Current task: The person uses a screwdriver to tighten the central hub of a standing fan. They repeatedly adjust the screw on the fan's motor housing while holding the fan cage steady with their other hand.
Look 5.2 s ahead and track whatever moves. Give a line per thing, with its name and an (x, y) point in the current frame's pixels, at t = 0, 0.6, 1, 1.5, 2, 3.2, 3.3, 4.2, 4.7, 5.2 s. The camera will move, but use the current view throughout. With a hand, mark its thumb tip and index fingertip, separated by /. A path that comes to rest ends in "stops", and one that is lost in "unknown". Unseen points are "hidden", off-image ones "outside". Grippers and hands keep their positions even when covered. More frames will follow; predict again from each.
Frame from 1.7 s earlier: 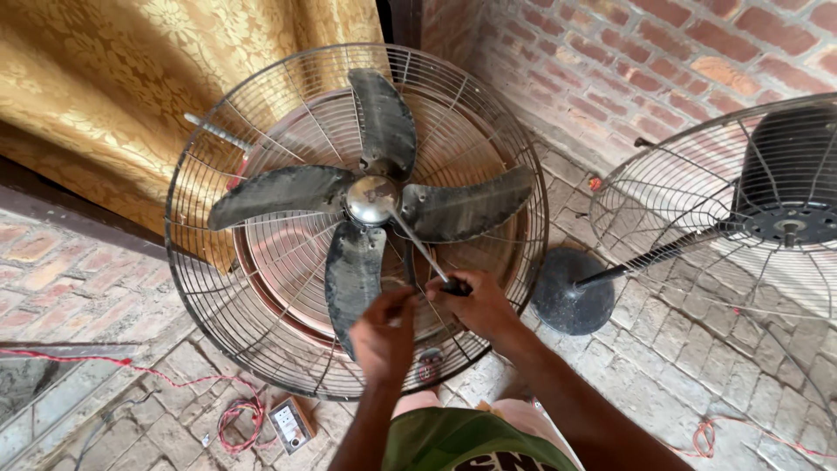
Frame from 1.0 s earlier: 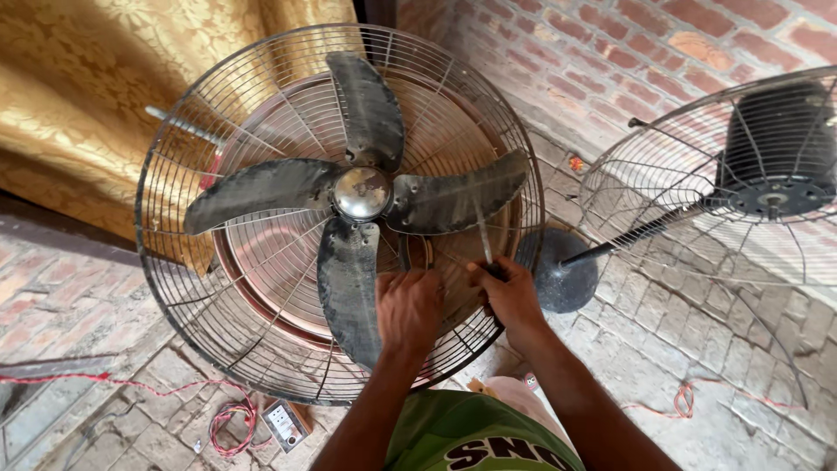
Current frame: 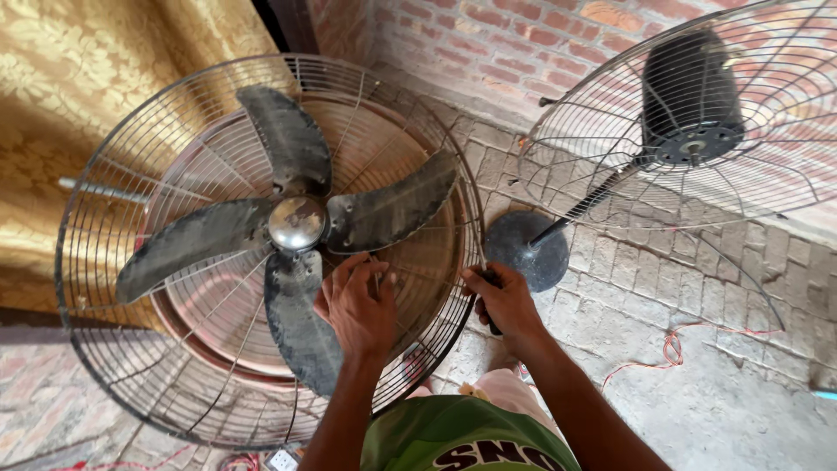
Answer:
black-handled screwdriver: (485, 272) (525, 266) (589, 252) (664, 221) (707, 174) (686, 140) (690, 139) (664, 142) (679, 123) (678, 119)
standing fan with wire cage: (691, 139) (691, 139) (691, 139) (691, 139) (691, 139) (682, 72) (682, 72) (683, 71) stops
small metal screw: (381, 279) (497, 217) (558, 197) (630, 162) (671, 115) (663, 84) stops
left hand: (391, 280)/(381, 271) (494, 214)/(497, 215) (569, 192)/(564, 197) (642, 163)/(633, 160) (683, 119)/(667, 108) (669, 89)/(665, 86) (671, 88)/(668, 84) (670, 90)/(663, 86) (665, 82)/(664, 83) (662, 80)/(665, 81)
right hand: (467, 273)/(466, 279) (514, 281)/(512, 292) (578, 269)/(575, 279) (662, 232)/(635, 247) (727, 178)/(677, 198) (700, 143)/(664, 156) (703, 140)/(666, 150) (659, 156)/(658, 171) (679, 137)/(653, 143) (689, 130)/(656, 138)

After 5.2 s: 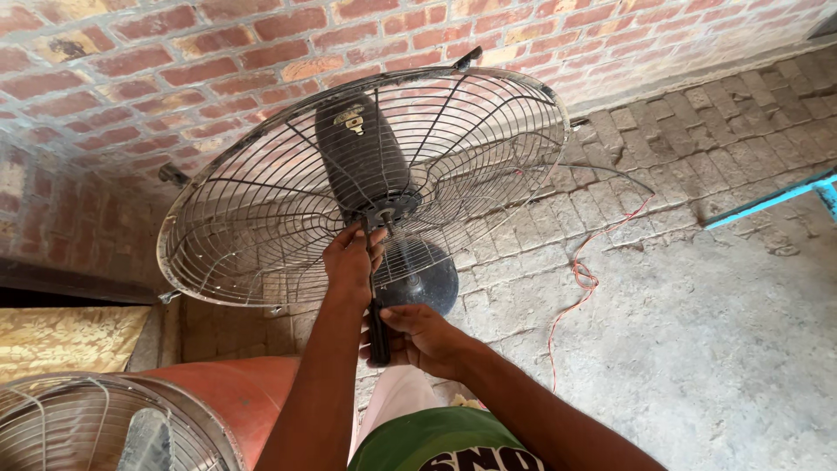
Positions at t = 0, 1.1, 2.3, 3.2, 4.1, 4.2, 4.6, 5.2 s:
black-handled screwdriver: (373, 296) (383, 302) (409, 304) (423, 293) (427, 291) stops
left hand: (361, 229)/(368, 222) (373, 232)/(381, 233) (345, 227)/(356, 221) stops
right hand: (384, 306)/(369, 321) (399, 297)/(378, 316) (412, 327)/(421, 317) (430, 317)/(436, 309) (435, 316)/(439, 309) stops

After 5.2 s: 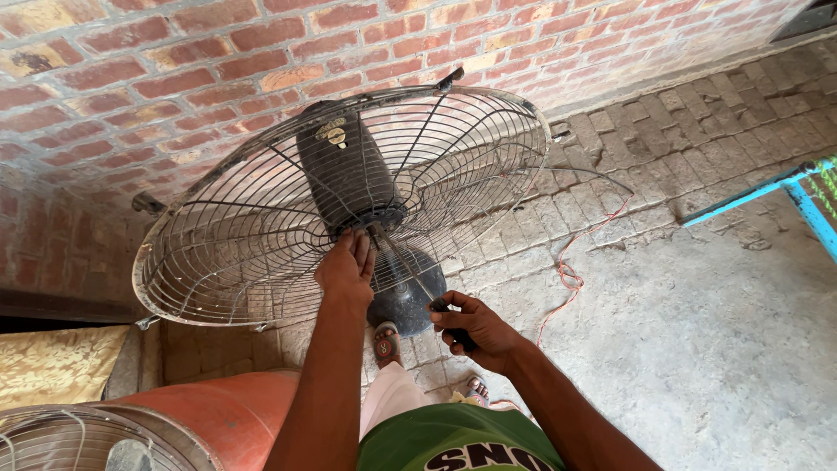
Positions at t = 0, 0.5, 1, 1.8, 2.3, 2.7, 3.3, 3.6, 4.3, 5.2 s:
black-handled screwdriver: (428, 293) (429, 291) (431, 290) (433, 290) (432, 289) (432, 285) (439, 271) (452, 277) (386, 455) outside
left hand: (346, 234)/(352, 231) (339, 231)/(354, 227) (356, 224)/(358, 229) (345, 231)/(357, 227) (347, 238)/(350, 234) (363, 246)/(368, 239) (405, 268)/(410, 260) (421, 286)/(424, 281) (370, 470)/outside outside
right hand: (434, 317)/(440, 310) (436, 313)/(439, 310) (437, 309)/(440, 308) (438, 307)/(441, 307) (438, 307)/(440, 307) (437, 306)/(440, 301) (455, 298)/(462, 286) (472, 305)/(477, 295) outside/(430, 455) outside

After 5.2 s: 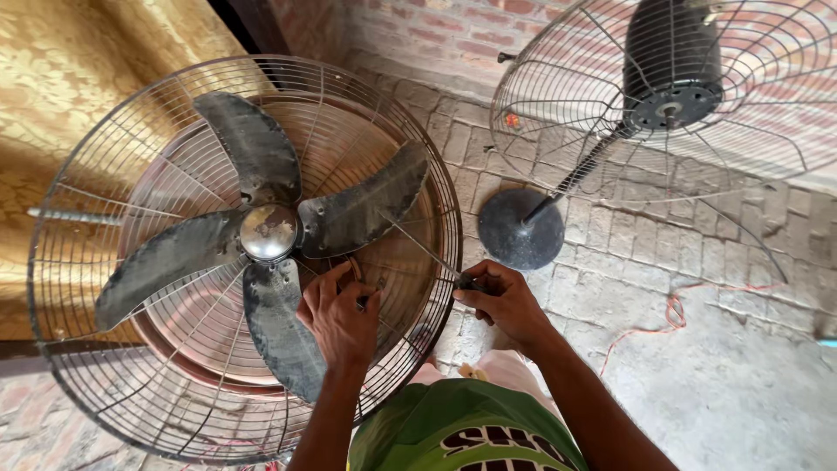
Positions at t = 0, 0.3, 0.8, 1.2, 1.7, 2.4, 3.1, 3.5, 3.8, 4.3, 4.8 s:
black-handled screwdriver: (439, 260) (440, 260) (453, 263) (479, 261) (555, 229) (655, 180) (659, 143) (648, 134) (644, 133) (667, 118) (664, 115)
standing fan with wire cage: (671, 102) (671, 102) (671, 102) (671, 102) (671, 102) (671, 102) (671, 102) (671, 102) (671, 102) (671, 102) outside
small metal screw: hidden (380, 280) (377, 278) (444, 222) (522, 172) (631, 124) (650, 97) (638, 98) (636, 95) hidden hidden
left hand: (380, 298)/(369, 295) (377, 294)/(363, 291) (384, 288)/(368, 286) (444, 231)/(441, 223) (528, 175)/(522, 172) (646, 124)/(637, 118) (662, 97)/(649, 88) (647, 101)/(634, 94) (648, 97)/(635, 90) (651, 96)/(637, 80) (651, 48)/(648, 56)
right hand: (458, 294)/(463, 288) (458, 296)/(463, 290) (465, 297)/(470, 291) (486, 293)/(491, 287) (559, 264)/(561, 261) (668, 193)/(634, 202) (666, 157)/(642, 159) (647, 147)/(635, 153) (642, 148)/(633, 153) (677, 131)/(650, 142) (667, 120)/(645, 146)

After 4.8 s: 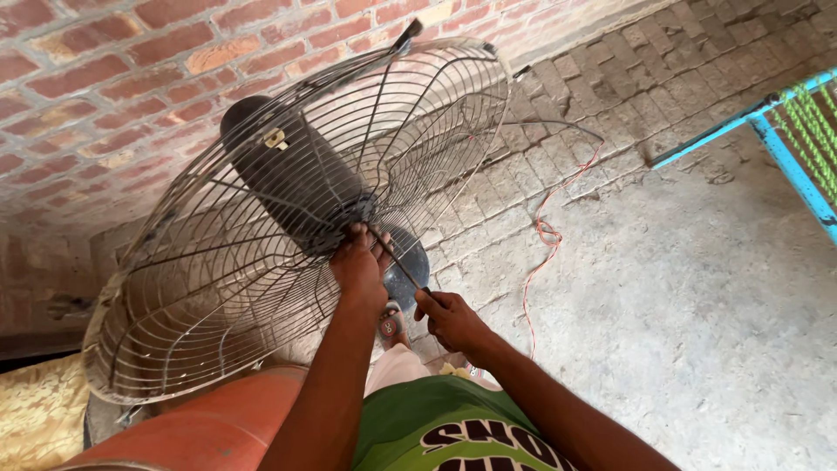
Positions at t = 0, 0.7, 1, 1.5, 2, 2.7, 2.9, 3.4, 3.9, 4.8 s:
right hand: (418, 293)/(420, 320) (431, 284)/(416, 315) (416, 295)/(420, 302) (426, 289)/(411, 321) (415, 289)/(420, 325) (420, 293)/(427, 308) (426, 295)/(444, 303) (455, 275)/(429, 299) (417, 288)/(425, 313) (440, 273)/(438, 304)

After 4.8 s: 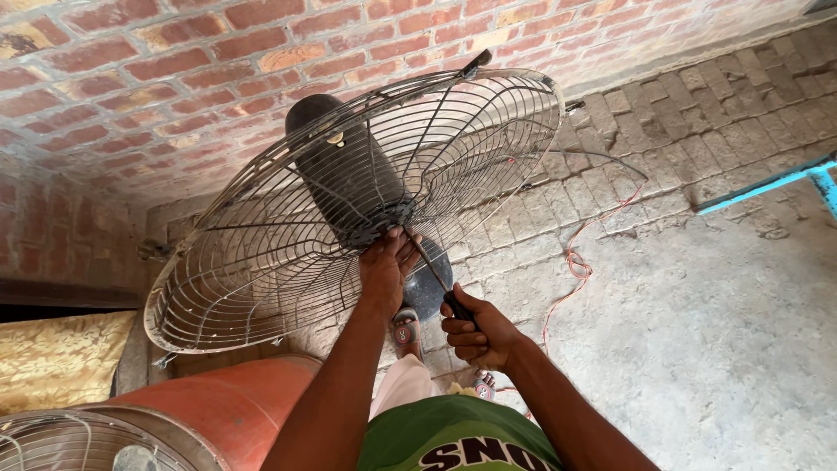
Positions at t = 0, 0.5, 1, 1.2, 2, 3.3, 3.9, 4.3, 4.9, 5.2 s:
black-handled screwdriver: (442, 285) (442, 286) (440, 287) (436, 285) (435, 295) (427, 295) (434, 292) stops
right hand: (458, 284)/(452, 314) (458, 284)/(452, 315) (454, 285)/(448, 313) (451, 285)/(444, 315) (452, 297)/(449, 329) (434, 303)/(438, 335) (454, 295)/(451, 330) stops

